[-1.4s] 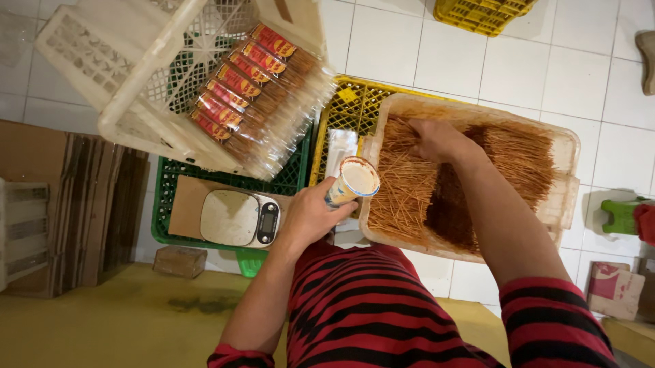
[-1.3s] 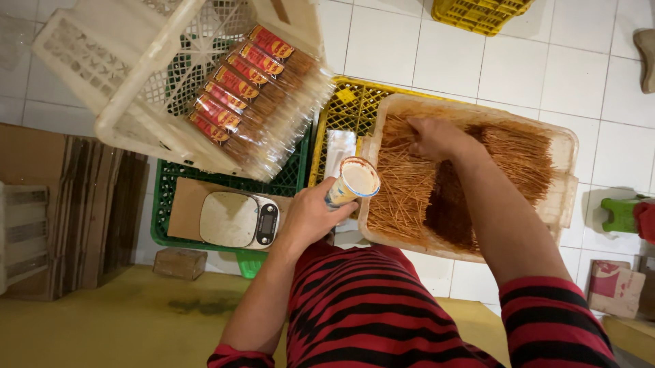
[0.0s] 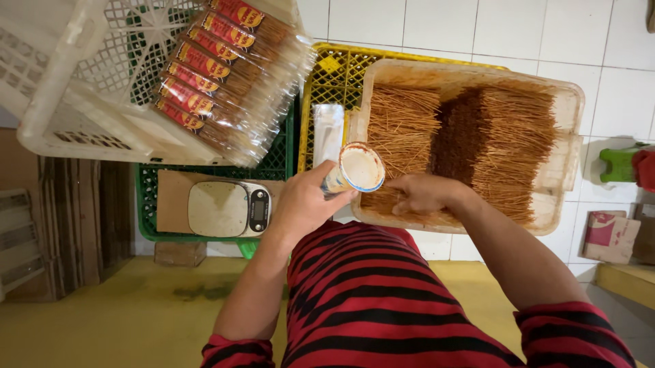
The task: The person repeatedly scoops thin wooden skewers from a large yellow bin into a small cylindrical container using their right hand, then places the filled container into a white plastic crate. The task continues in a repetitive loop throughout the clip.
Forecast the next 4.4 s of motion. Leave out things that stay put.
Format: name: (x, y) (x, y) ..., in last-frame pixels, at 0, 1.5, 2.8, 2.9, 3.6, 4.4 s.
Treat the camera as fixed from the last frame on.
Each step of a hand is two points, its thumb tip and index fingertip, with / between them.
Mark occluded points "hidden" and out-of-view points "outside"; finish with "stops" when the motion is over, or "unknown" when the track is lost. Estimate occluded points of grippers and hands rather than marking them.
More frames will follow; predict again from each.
paper cup funnel: (355, 171) (361, 179) (496, 165) (509, 156) (571, 105) (433, 153)
bundle of thin orange sticks: (394, 200) (421, 180) (478, 172) (494, 169) (439, 169) (274, 72)
clear plastic bag: hidden hidden hidden hidden (433, 175) (277, 70)
left hand: (355, 192)/(340, 170) (357, 202)/(341, 181) (499, 194)/(500, 163) (512, 197)/(516, 164) (440, 194)/(426, 151) (282, 65)/(286, 53)
right hand: (394, 215)/(384, 198) (409, 180)/(402, 172) (533, 123)/(535, 103) (473, 139)/(477, 123) (559, 114)/(620, 16) (420, 152)/(434, 125)

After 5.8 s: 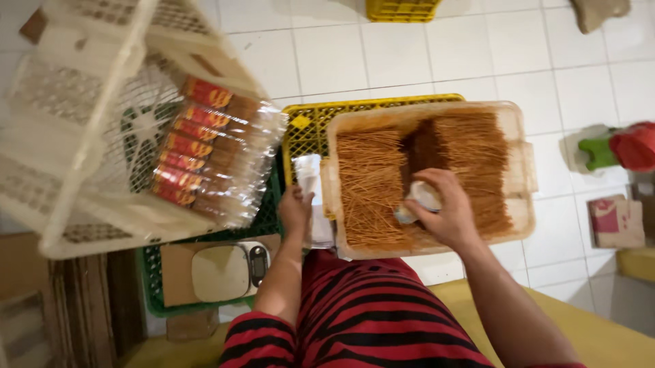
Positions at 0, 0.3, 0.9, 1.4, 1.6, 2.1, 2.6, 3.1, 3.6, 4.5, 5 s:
paper cup funnel: (419, 201) (408, 213) (440, 178) (425, 172) (415, 188) (405, 206) (445, 204) (461, 207) (465, 197) (475, 192) (475, 193)
clear plastic bag: (309, 199) (314, 201) (278, 196) (360, 214) (371, 215) (383, 227) hidden hidden hidden hidden hidden
left hand: (313, 193)/(300, 188) (306, 196)/(304, 192) (289, 182)/(281, 178) (352, 202)/(357, 206) (374, 209)/(370, 207) (406, 235)/(402, 216) (450, 228)/(441, 203) (470, 226)/(452, 205) (468, 218)/(448, 206) (474, 213)/(456, 200) (474, 215)/(454, 205)
right hand: (408, 201)/(419, 175) (394, 218)/(403, 189) (429, 186)/(457, 151) (417, 171)/(438, 149) (407, 192)/(409, 162) (460, 180)/(460, 136) (474, 142)/(468, 125) (469, 134)/(459, 123) (476, 139)/(459, 128) (474, 153)/(459, 132) (475, 154)/(459, 135)

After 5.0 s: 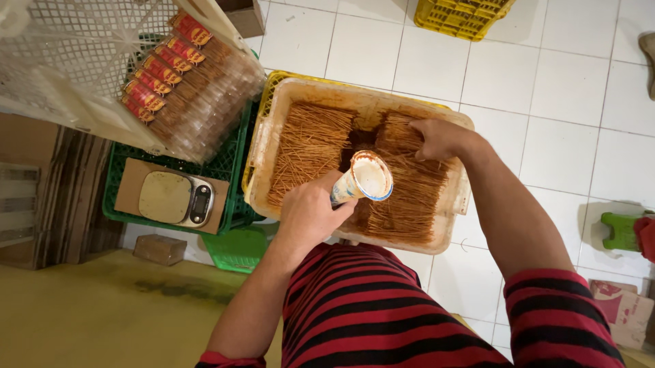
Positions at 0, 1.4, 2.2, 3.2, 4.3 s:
paper cup funnel: (364, 179) (378, 191) (378, 193) (388, 198) (347, 114)
bundle of thin orange sticks: (401, 133) (405, 226) (403, 226) (436, 144) (347, 189)
clear plastic bag: hidden hidden hidden (356, 235) (347, 192)
left hand: (355, 198)/(344, 185) (364, 207)/(361, 187) (363, 210)/(358, 189) (388, 223)/(387, 206) (359, 198)/(353, 176)
right hand: (416, 158)/(409, 138) (404, 239)/(384, 213) (407, 236)/(394, 219) (427, 143)/(434, 121) (349, 182)/(354, 149)

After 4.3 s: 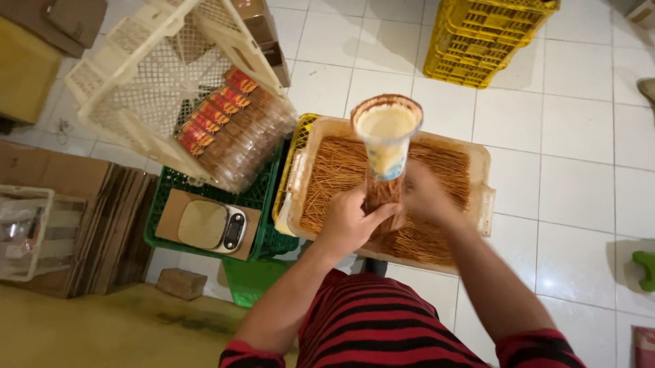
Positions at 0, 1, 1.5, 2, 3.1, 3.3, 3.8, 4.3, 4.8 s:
paper cup funnel: (386, 133) (353, 164) (359, 193) (348, 175) (431, 178) (441, 183) (464, 169) (434, 169) (412, 159)
bundle of thin orange sticks: (385, 199) (230, 102) (245, 91) hidden hidden hidden hidden hidden hidden
clear plastic bag: (385, 202) (233, 102) (248, 93) hidden hidden hidden hidden hidden hidden
clear plastic bag: hidden hidden hidden (288, 179) (379, 192) (400, 197) (419, 192) (387, 211) (394, 175)
left hand: (397, 207)/(389, 189) (246, 122)/(248, 115) (260, 105)/(243, 75) (286, 171)/(283, 170) (374, 185)/(377, 192) (407, 204)/(401, 201) (416, 181)/(418, 187) (422, 203)/(413, 192) (417, 175)/(411, 151)
right hand: (381, 199)/(384, 169) (338, 169)/(354, 143) (344, 195)/(365, 172) (337, 179)/(358, 152) (421, 179)/(440, 153) (431, 186)/(441, 155) (457, 171)/(470, 144) (435, 183)/(440, 135) (447, 156)/(451, 138)

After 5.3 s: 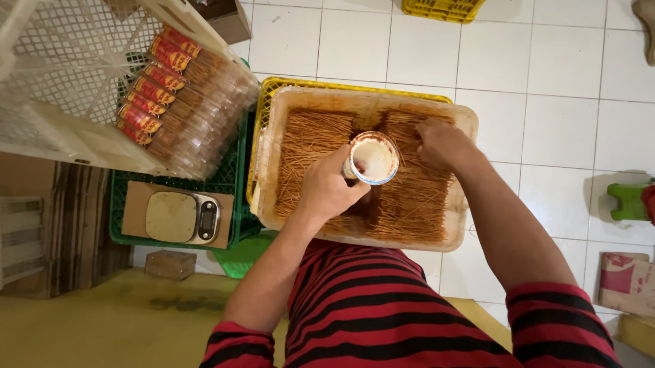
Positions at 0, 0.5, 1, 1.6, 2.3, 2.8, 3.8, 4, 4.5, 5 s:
paper cup funnel: (370, 158) (372, 159) (369, 162) (366, 164) (368, 166) (368, 166) (367, 168) (366, 167) (325, 171) (278, 173)
bundle of thin orange sticks: hidden hidden hidden hidden hidden (401, 130) (404, 130) (411, 126) (392, 141) (347, 150)
left hand: (370, 179)/(359, 161) (369, 180)/(360, 157) (366, 183)/(358, 160) (362, 184)/(353, 161) (363, 186)/(354, 163) (364, 186)/(355, 165) (362, 188)/(353, 163) (364, 186)/(353, 160) (331, 182)/(322, 155) (281, 182)/(272, 158)
right hand: (422, 147)/(421, 129) (427, 153)/(416, 131) (421, 153)/(413, 125) (430, 145)/(414, 122) (426, 151)/(413, 135) (418, 158)/(412, 145) (416, 155)/(409, 121) (425, 148)/(422, 130) (384, 146)/(379, 135) (338, 156)/(329, 146)

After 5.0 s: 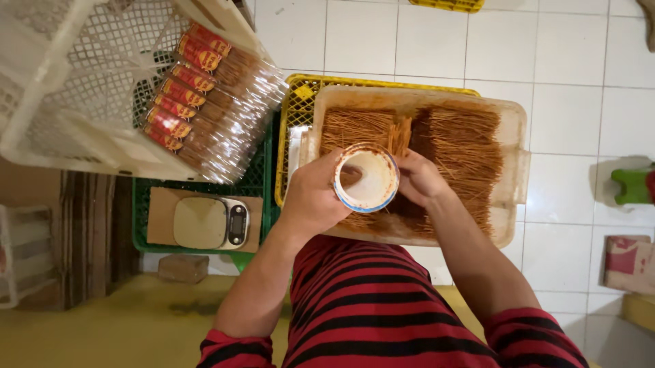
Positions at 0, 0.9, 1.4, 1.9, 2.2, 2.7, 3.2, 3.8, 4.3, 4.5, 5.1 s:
paper cup funnel: (365, 178) (307, 181) (320, 196) (320, 198) (323, 199) (317, 188) (308, 188) (365, 191) (433, 194) (439, 192) (429, 184)
bundle of thin orange sticks: (400, 148) (377, 163) hidden hidden hidden (355, 220) (388, 177) (445, 158) (485, 147) stops
clear plastic bag: hidden hidden hidden hidden hidden (234, 178) (250, 198) (266, 217) hidden hidden hidden
left hand: (369, 187)/(359, 162) (315, 183)/(304, 157) (320, 201)/(309, 172) (322, 205)/(309, 172) (324, 207)/(310, 176) (303, 198)/(291, 178) (294, 203)/(283, 184) (337, 214)/(330, 210) (422, 217)/(412, 199) (423, 211)/(417, 191) (415, 201)/(407, 185)
right hand: (392, 155)/(379, 145) (369, 162)/(365, 149) (358, 205)/(363, 185) (334, 222)/(321, 201) (337, 222)/(322, 200) (345, 221)/(332, 200) (377, 180)/(376, 168) (441, 152)/(438, 141) (471, 146)/(470, 131) (483, 128)/(467, 133) (481, 142)/(478, 123)

